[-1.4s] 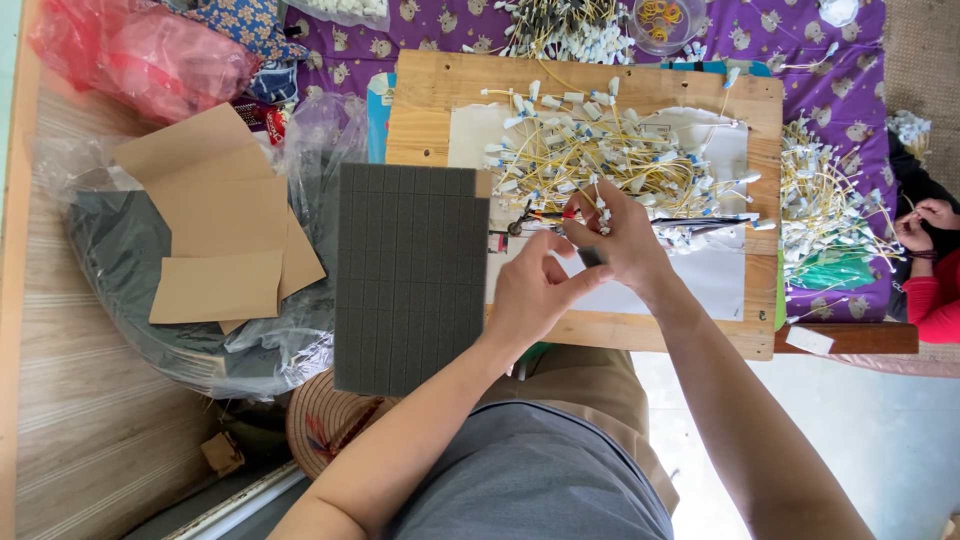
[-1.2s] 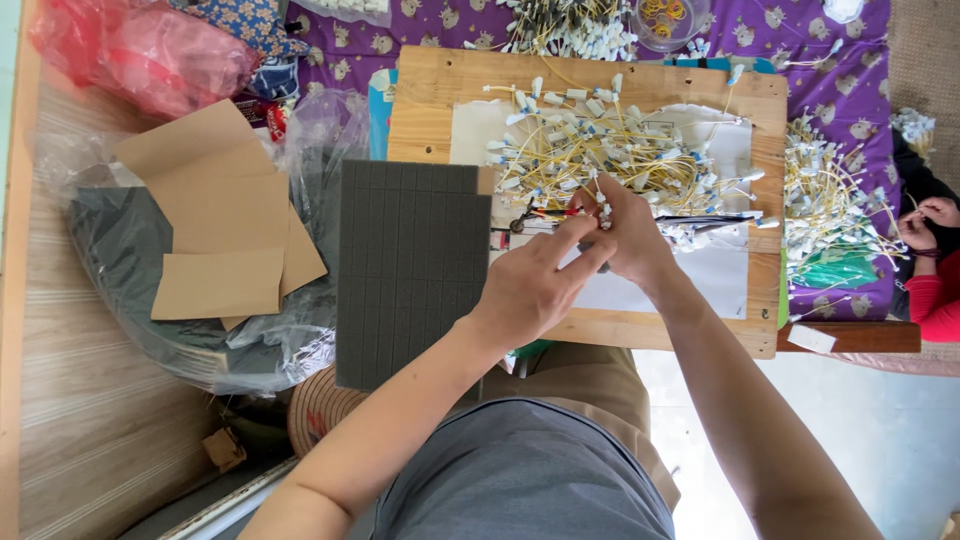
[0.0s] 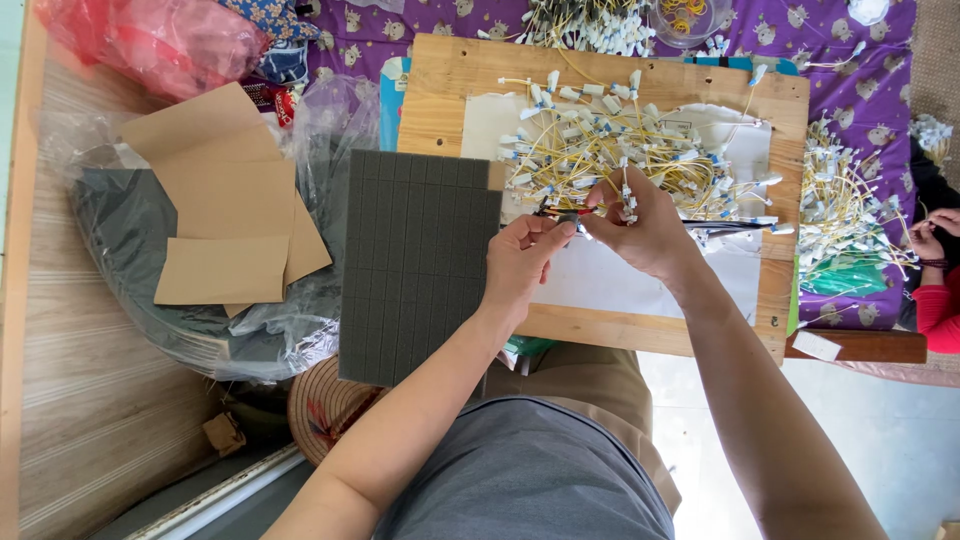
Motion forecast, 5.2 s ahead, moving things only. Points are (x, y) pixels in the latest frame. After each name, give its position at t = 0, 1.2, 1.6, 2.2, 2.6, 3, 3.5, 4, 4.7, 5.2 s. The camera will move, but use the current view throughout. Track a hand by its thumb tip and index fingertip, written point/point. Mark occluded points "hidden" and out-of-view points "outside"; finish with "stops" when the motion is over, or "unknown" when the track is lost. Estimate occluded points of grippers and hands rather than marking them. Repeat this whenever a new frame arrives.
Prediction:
bunch of yellow wires with white connectors: (627, 202) (634, 199) (670, 214) (663, 236) (657, 247) (645, 251) (736, 228) (627, 218) (614, 195) (614, 202)
small gray foam strip: (567, 224) (569, 223) (578, 211) (574, 236) (576, 236) (573, 257) (541, 267) (542, 269) (542, 269) hidden
small gray foam strip: hidden hidden hidden hidden hidden hidden hidden (501, 202) (493, 209) (561, 234)
yellow wire with white connectors: hidden (570, 219) (584, 236) (598, 248) (612, 253) (606, 264) (585, 268) stops
left hand: (577, 225)/(562, 230) (557, 224)/(551, 245) (514, 190)/(578, 214) (584, 254)/(576, 211) (551, 226)/(565, 190) (584, 272)/(587, 208) (557, 266)/(560, 252) (497, 223)/(504, 191) (502, 221)/(488, 202) (557, 247)/(550, 239)
right hand: (585, 220)/(595, 203) (586, 220)/(588, 210) (597, 237)/(605, 230) (591, 247)/(601, 238) (596, 257)/(601, 251) (588, 262)/(592, 264) (710, 190)/(693, 177) (592, 214)/(587, 194) (574, 213)/(584, 168) (578, 226)/(575, 213)

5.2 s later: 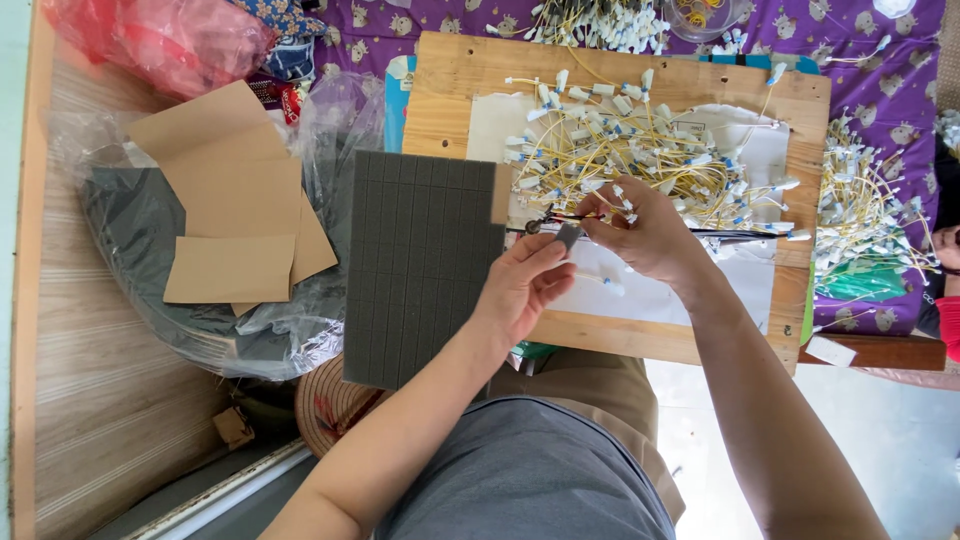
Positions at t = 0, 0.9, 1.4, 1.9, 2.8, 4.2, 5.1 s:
bunch of yellow wires with white connectors: (622, 206) (624, 205) (649, 198) (648, 226) (642, 248) (761, 255) (745, 245)
small gray foam strip: (567, 237) (576, 231) (576, 211) (567, 234) (574, 246) (578, 260) (578, 260)
yellow wire with white connectors: hidden (588, 220) (586, 227) (585, 231) (588, 247) (604, 271) (604, 271)
left hand: (563, 251)/(556, 242) (574, 217)/(560, 231) (532, 200)/(583, 220) (578, 254)/(575, 216) (583, 269)/(589, 207) unknown
right hand: (585, 230)/(582, 216) (588, 237)/(586, 220) (590, 210)/(599, 204) (587, 235)/(593, 231) (588, 250)/(607, 264) (734, 220)/(706, 220) (715, 212)/(703, 201)

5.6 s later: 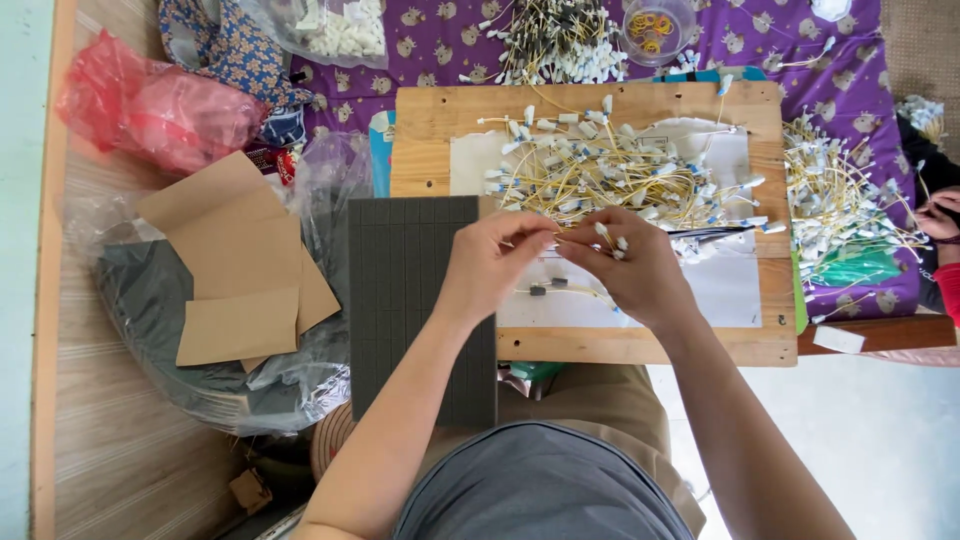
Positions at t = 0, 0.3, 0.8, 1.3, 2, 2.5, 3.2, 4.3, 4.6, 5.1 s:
bunch of yellow wires with white connectors: (614, 243) (583, 233) (596, 234) (600, 235) (607, 230) (608, 232) (605, 230) (643, 243) (639, 255) (642, 264)
small gray foam strip: (488, 261) (488, 261) (488, 261) (486, 269) (556, 257) (553, 252) (549, 247) (563, 230) (560, 252) (561, 253)
yellow wire with white connectors: (567, 234) (553, 230) (559, 234) (557, 236) (561, 234) (561, 236) (559, 236) (572, 247) stops
left hand: (556, 238)/(558, 225) (525, 230)/(526, 223) (484, 280)/(488, 249) (490, 286)/(474, 283) (553, 267)/(543, 269) (557, 263)/(547, 265) (554, 247)/(544, 259) (500, 210)/(568, 237) (540, 232)/(573, 239) (543, 234)/(559, 233)
right hand: (562, 251)/(565, 240) (545, 239)/(544, 231) (562, 246)/(561, 229) (565, 250)/(561, 230) (567, 244)/(566, 231) (568, 247)/(566, 233) (566, 244)/(563, 231) (584, 251)/(589, 246) (585, 261)/(591, 258) (585, 260)/(588, 254)

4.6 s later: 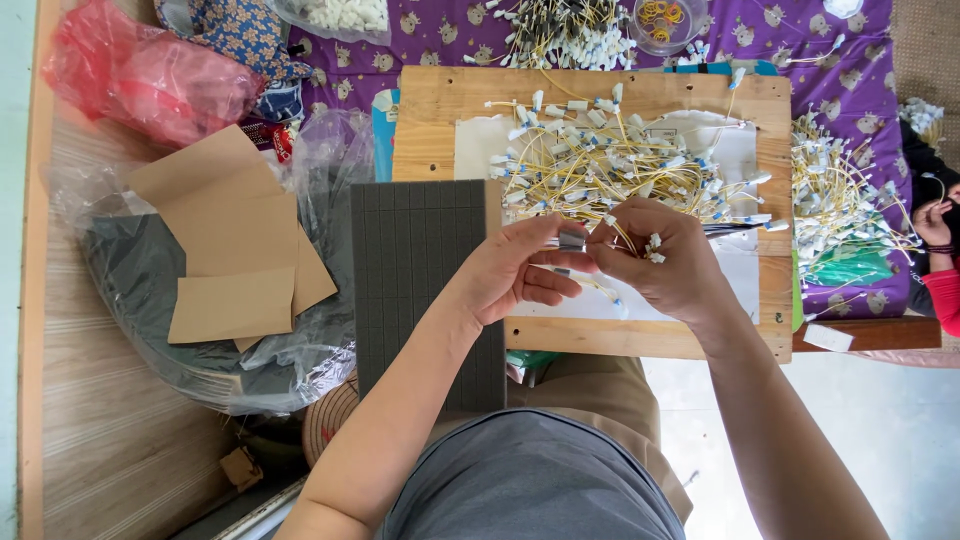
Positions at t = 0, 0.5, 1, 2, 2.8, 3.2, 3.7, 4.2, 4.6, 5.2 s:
bunch of yellow wires with white connectors: (651, 247) (654, 257) (642, 275) (719, 273) (593, 225) (599, 226) (599, 227) (605, 228) (602, 229) (598, 233)
small gray foam strip: (571, 241) (573, 242) (564, 245) (552, 272) stops
yellow wire with white connectors: (586, 245) (584, 242) (581, 253) (589, 279) (580, 286) stops
left hand: (552, 220)/(584, 228) (554, 222)/(570, 221) (557, 233)/(559, 204) (569, 269)/(568, 255) (490, 198)/(494, 183) (483, 209)/(483, 185) (484, 211)/(477, 190) (486, 211)/(481, 178) stops
right hand: (595, 251)/(601, 249) (596, 250)/(599, 245) (590, 255)/(597, 259) (690, 237)/(676, 238) (571, 232)/(571, 220) (571, 229)/(574, 220) (572, 229)/(573, 219) (578, 232)/(574, 224) stops

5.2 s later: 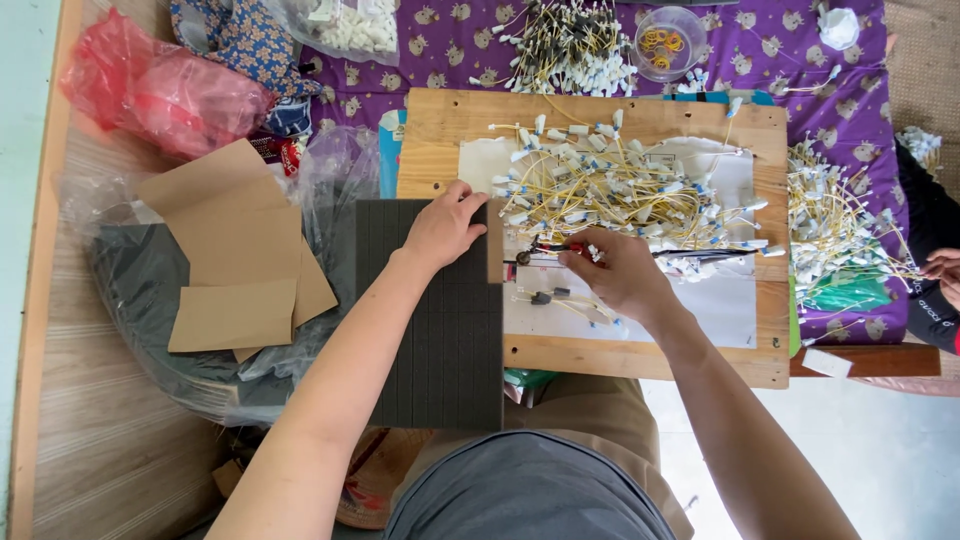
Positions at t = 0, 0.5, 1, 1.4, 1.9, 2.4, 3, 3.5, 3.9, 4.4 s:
bunch of yellow wires with white connectors: (593, 252) (588, 249) (594, 245) (593, 248) (595, 248) (600, 244) (602, 243) (609, 243) (634, 254) (650, 277)
small gray foam strip: (478, 213) (479, 228) (481, 245) (549, 274) (565, 275) (560, 260) (557, 255) (563, 254) (565, 238) (570, 264)
yellow wire with white connectors: hidden hidden hidden hidden hidden (571, 241) (569, 241) (572, 242) (575, 257) (583, 265)
left hand: (481, 229)/(483, 199) (482, 230)/(465, 219) (484, 252)/(471, 235) (543, 288)/(544, 281) (571, 291)/(564, 286) (567, 259)/(561, 266) (566, 253)/(559, 264) (566, 259)/(559, 281) (525, 224)/(578, 247) (577, 273)/(574, 248)
right hand: (568, 251)/(564, 245) (566, 252)/(565, 243) (571, 253)/(572, 246) (569, 249)/(568, 240) (571, 251)/(571, 240) (576, 251)/(567, 239) (574, 249)/(566, 240) (579, 247)/(573, 237) (585, 260)/(587, 257) (592, 275)/(594, 271)

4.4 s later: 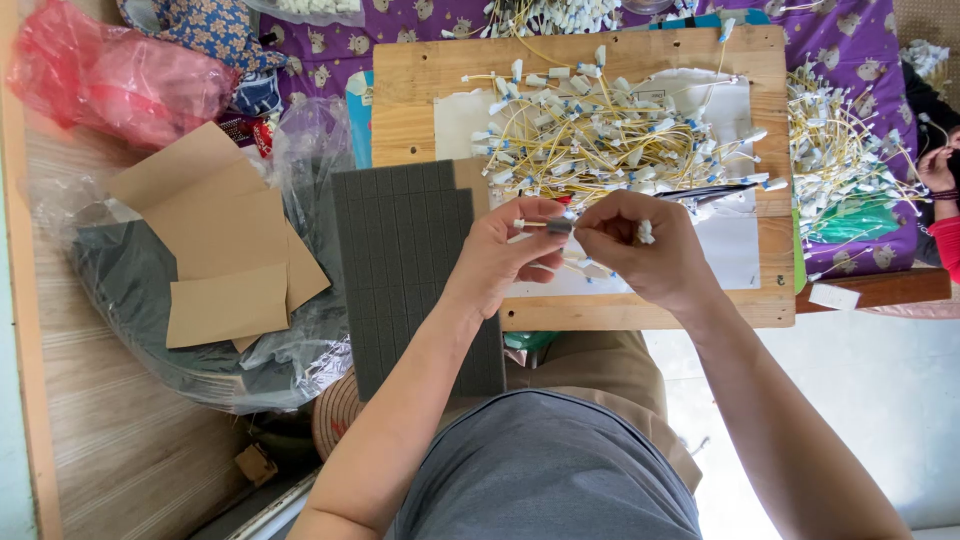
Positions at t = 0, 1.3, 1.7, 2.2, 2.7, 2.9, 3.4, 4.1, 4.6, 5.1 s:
bunch of yellow wires with white connectors: (643, 233) (628, 263) (713, 227) (601, 228) (572, 198) (579, 203) (584, 198) stops
small gray foam strip: (558, 226) (557, 256) (536, 255) (547, 251) (547, 251) (547, 251) (547, 251) hidden hidden hidden
small gray foam strip: hidden hidden hidden hidden hidden hidden (460, 209) (544, 225) stops
yellow wire with white connectors: (571, 226) (574, 258) (571, 262) (573, 264) (573, 264) (573, 264) (573, 264) hidden hidden hidden
left hand: (565, 236)/(561, 208) (573, 265)/(583, 236) (556, 254)/(558, 232) (557, 218)/(557, 198) (515, 202)/(511, 195) (466, 193)/(469, 172) (461, 228)/(452, 216) (537, 241)/(525, 238) (546, 239)/(540, 237) (549, 226)/(543, 232)
right hand: (582, 237)/(583, 231) (579, 260)/(580, 271) (677, 203)/(665, 197) (578, 235)/(567, 216) (551, 209)/(563, 197) (551, 213)/(566, 199) (551, 212)/(563, 201) (552, 218)/(561, 206) (557, 221)/(565, 207) (563, 218)/(568, 206)

